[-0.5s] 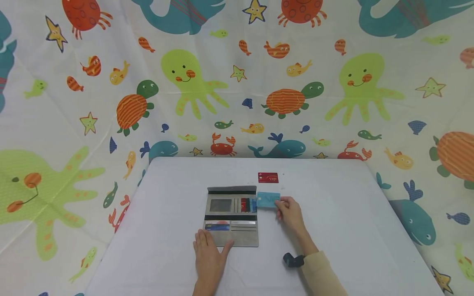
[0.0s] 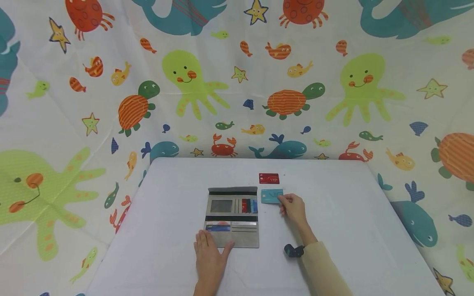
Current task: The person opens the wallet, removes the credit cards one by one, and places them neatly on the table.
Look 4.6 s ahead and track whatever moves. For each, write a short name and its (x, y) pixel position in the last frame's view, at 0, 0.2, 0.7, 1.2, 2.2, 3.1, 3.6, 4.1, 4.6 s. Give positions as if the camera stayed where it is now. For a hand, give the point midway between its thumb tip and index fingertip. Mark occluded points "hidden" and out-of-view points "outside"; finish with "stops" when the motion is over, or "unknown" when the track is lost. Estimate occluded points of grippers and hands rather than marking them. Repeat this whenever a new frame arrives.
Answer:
right hand: (276, 198) (276, 197) (276, 195) (276, 193) (275, 192) (274, 193) (266, 198) (248, 204) (235, 211)

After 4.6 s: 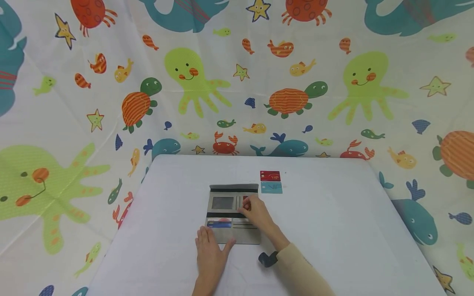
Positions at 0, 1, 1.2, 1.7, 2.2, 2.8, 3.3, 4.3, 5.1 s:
right hand: (236, 209) (223, 229) (222, 228) (220, 227) (220, 225) stops

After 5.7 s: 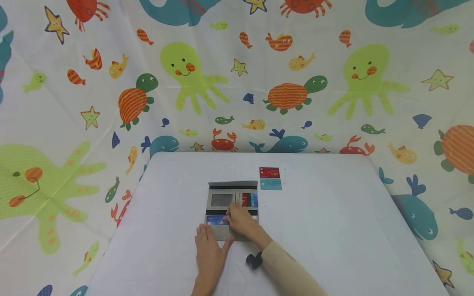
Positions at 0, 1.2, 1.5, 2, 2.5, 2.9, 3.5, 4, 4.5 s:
dark blue card: (218, 220) (221, 212) (225, 210) (233, 206) (238, 205) (245, 203) (262, 199) (271, 198) (273, 198)
right hand: (221, 219) (224, 209) (226, 207) (233, 205) (241, 202) (250, 201) (269, 198) (277, 198) (277, 201)

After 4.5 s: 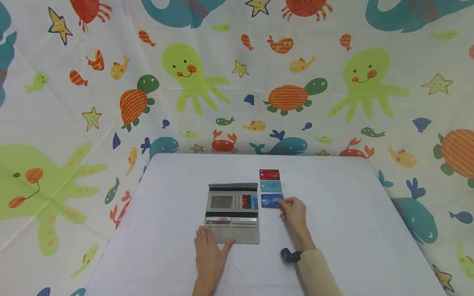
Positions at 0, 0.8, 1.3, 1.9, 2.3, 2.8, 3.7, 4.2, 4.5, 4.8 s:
right hand: (277, 203) (276, 203) (277, 202) (274, 201) (268, 203) (261, 208) (247, 218) stops

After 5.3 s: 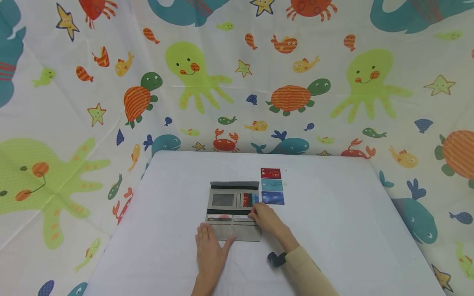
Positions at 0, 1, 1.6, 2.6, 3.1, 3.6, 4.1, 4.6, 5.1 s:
white card: (245, 217) (246, 214) (246, 213) (249, 208) (255, 207) (262, 208) (271, 212) stops
right hand: (246, 217) (247, 213) (249, 212) (253, 210) (259, 206) (265, 207) (275, 210) (280, 214) (281, 212)

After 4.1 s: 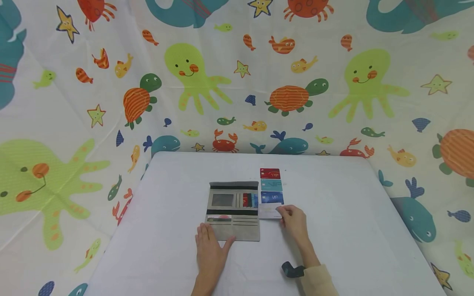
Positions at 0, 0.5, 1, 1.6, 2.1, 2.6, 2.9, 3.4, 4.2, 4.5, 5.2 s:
right hand: (275, 210) (279, 214) (280, 212) (281, 211) (281, 211) (281, 212) (281, 210) (269, 206) (249, 205) (242, 206) (228, 213)

